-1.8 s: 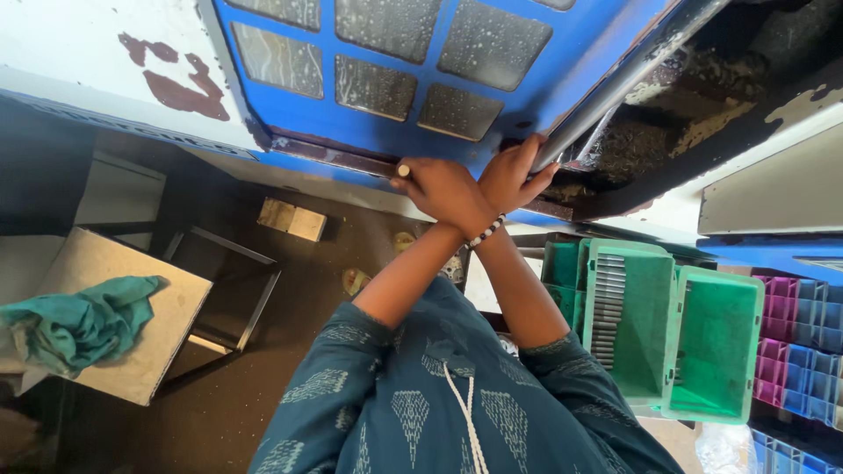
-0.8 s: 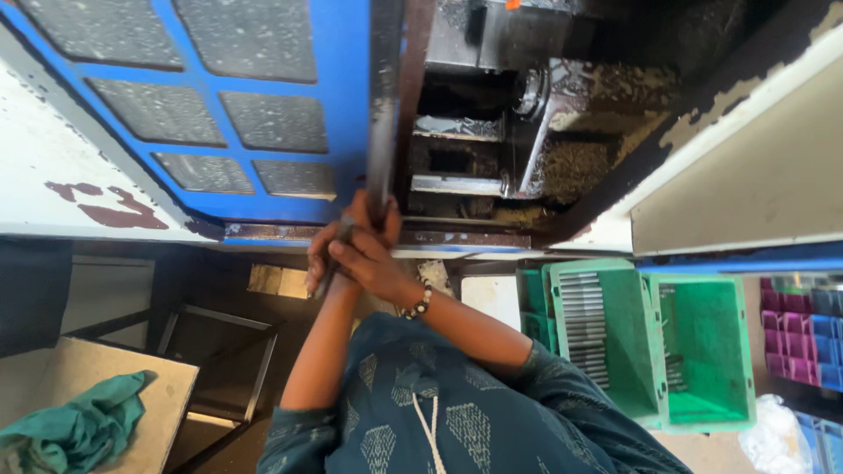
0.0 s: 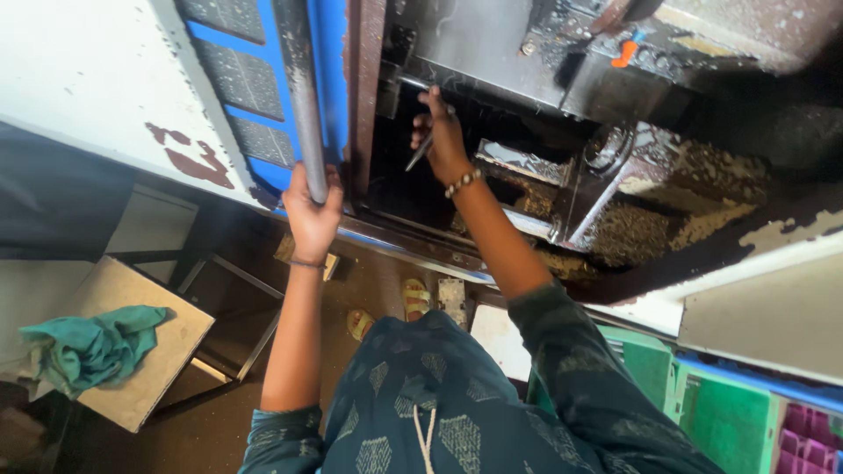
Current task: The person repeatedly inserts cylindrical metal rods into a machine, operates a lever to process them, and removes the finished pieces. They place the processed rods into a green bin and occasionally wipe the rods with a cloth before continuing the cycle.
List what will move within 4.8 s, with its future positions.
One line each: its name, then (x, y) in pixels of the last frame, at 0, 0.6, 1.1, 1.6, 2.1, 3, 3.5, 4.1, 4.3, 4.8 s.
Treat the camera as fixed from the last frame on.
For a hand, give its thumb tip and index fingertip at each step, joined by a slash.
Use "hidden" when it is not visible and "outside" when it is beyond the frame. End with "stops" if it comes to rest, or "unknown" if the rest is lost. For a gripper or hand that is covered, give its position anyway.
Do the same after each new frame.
blue sliding machine door with windows: (283, 92) (280, 91) (273, 90) (275, 97) (265, 104) (213, 104) (196, 95) (276, 73) (293, 88) (324, 130)
unmachined metal rod: (425, 145) (437, 101) (421, 127) (413, 127) (400, 123) (404, 87) (407, 89) (419, 83) hidden hidden
shiny machined metal rod: (412, 82) (412, 82) (420, 86) (415, 87) (393, 76) (399, 107) (397, 107) (511, 269) (560, 321) outside
left hand: (335, 177)/(329, 171) (331, 182)/(324, 179) (324, 186)/(319, 183) (323, 192)/(317, 190) (319, 198)/(312, 194) (317, 229)/(308, 225) (306, 223)/(299, 220) (331, 176)/(325, 173) (330, 163)/(325, 157) (337, 150)/(331, 144)
right hand: (432, 78)/(413, 91) (486, 86)/(449, 81) (450, 85)/(436, 91) (431, 81)/(424, 87) (409, 67)/(402, 78) (383, 119)/(422, 106) (377, 114)/(427, 106) (497, 253)/(501, 234) (539, 305)/(547, 285) (751, 388)/(812, 385)

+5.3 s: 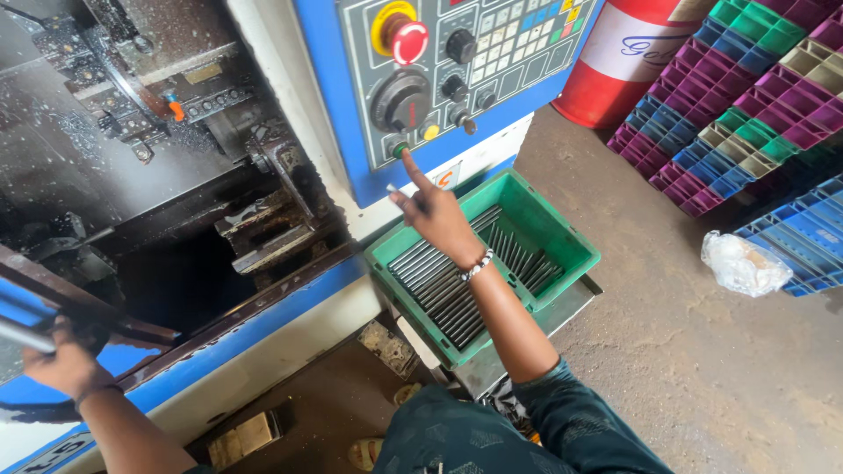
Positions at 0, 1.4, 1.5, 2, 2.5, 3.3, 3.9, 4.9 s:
blue sliding machine door with windows: (53, 329) (220, 188) stops
shiny machined metal rod: (400, 199) (347, 340) (310, 378) outside outside outside outside outside
left hand: (55, 301)/(40, 298) (343, 322)/(343, 307) (316, 386)/(317, 370) outside outside outside outside outside
right hand: (393, 198)/(405, 150) (355, 348)/(359, 342) (320, 387)/(326, 377) outside outside outside outside outside

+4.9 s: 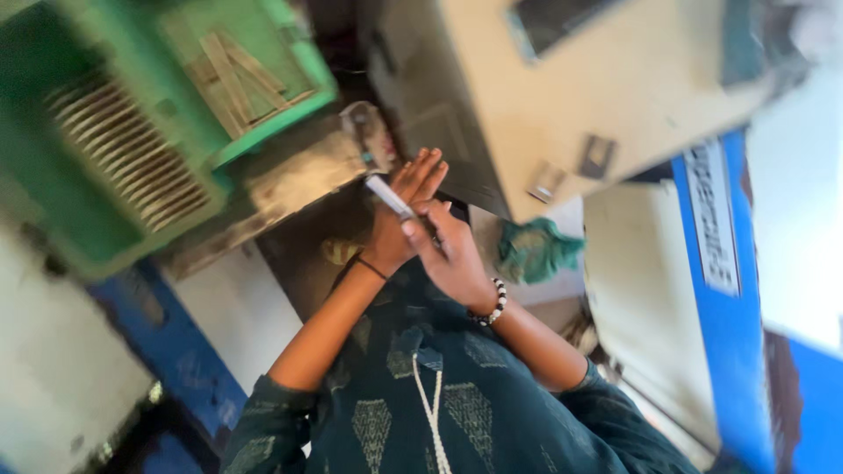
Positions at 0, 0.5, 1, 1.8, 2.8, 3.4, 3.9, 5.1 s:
shiny machined metal rod: (399, 207) (503, 287) (530, 319) (582, 332) (637, 255) (616, 241) (636, 248) (632, 241)
small silver U-shaped gauge: (545, 182) (545, 182) (548, 203) (659, 392) (534, 148) stops
wider dark U-shaped gauge: (597, 157) (597, 157) (597, 157) (597, 157) (597, 157) (652, 238) (690, 262) (683, 263)
left hand: (444, 205)/(442, 165) (502, 211)/(530, 188) (493, 211)/(518, 191) (586, 356)/(609, 350) (537, 186)/(544, 131) (596, 227)/(600, 213) (624, 250)/(631, 240) (615, 247)/(640, 241)
right hand: (408, 226)/(411, 217) (498, 302)/(489, 302) (536, 329)/(513, 324) (584, 353)/(565, 356) (637, 273)/(614, 270) (622, 257)/(597, 259) (641, 257)/(618, 264) (652, 238)/(620, 257)

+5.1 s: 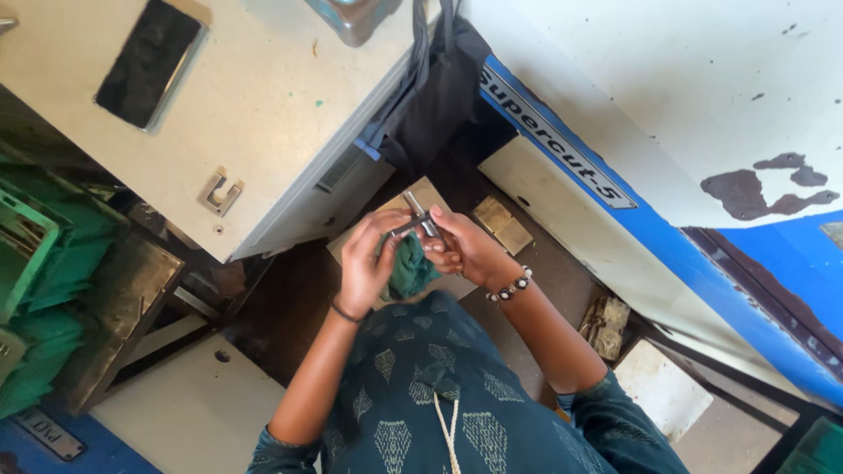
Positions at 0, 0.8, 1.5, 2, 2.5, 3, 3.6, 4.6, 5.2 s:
shiny machined metal rod: (423, 217) outside outside outside outside outside outside (447, 224) (480, 184)
wider dark U-shaped gauge: (411, 225) (296, 124) stops
green cloth: (411, 269) (411, 269) (411, 269) (411, 269) (411, 269) (411, 269) (411, 269) (422, 271) (439, 224)
left hand: (398, 233)/(404, 217) (309, 148)/(310, 123) (321, 155)/(319, 123) (321, 156)/(318, 125) (319, 154)/(317, 122) (321, 156)/(317, 119) (316, 150)/(316, 121) (426, 247)/(431, 238) (421, 177)/(419, 173)
right hand: (438, 204)/(425, 237) outside outside outside outside outside outside (434, 236)/(436, 221) (459, 193)/(462, 185)

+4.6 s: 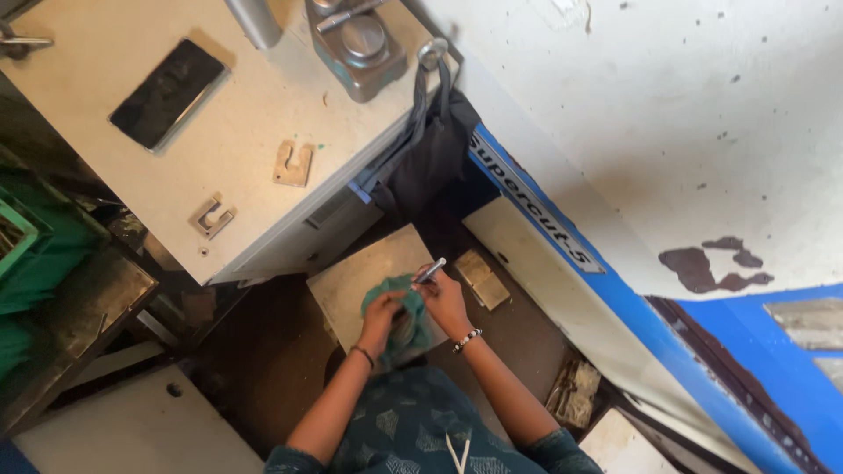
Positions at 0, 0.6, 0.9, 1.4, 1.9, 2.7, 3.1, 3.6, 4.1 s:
shiny machined metal rod: (428, 273) (462, 238) (508, 232) (445, 78) (385, 1) outside (383, 79) (453, 334) (468, 460)
green cloth: (399, 316) (419, 272) (382, 140) (398, 251) (370, 296) stops
left hand: (405, 293)/(411, 285) (408, 225)/(406, 221) (387, 56)/(358, 14) (416, 276)/(419, 274) (391, 298)/(380, 274) (393, 315)/(382, 291) (387, 314)/(376, 291) (442, 335)/(444, 323) (473, 454)/(478, 451)
right hand: (414, 282)/(417, 269) (442, 244)/(445, 236) (482, 234)/(493, 225) (419, 93)/(425, 82) (378, 27)/outside (376, 11)/outside (374, 107)/(376, 97) (447, 350)/(450, 342) (456, 470)/(463, 458)

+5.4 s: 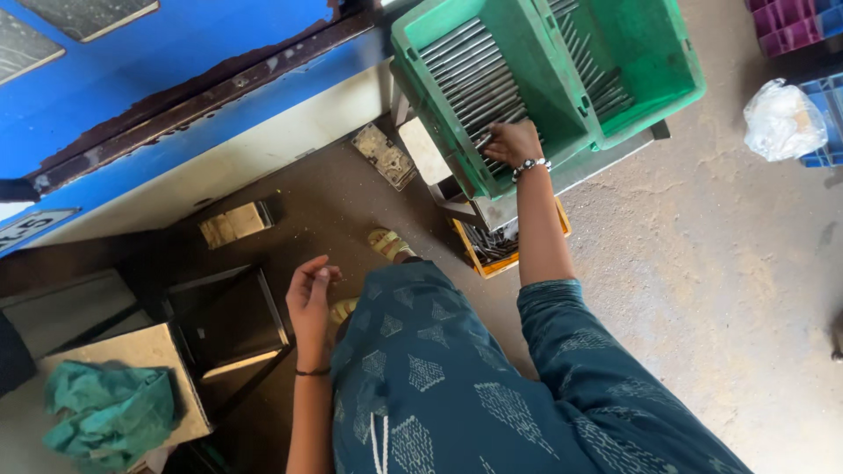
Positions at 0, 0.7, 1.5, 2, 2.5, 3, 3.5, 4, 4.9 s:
left hand: (326, 271)/(328, 259) (302, 301)/(304, 291) outside outside outside outside outside outside outside
right hand: (485, 117)/(484, 125) (332, 244)/(325, 242) outside outside outside outside outside outside outside

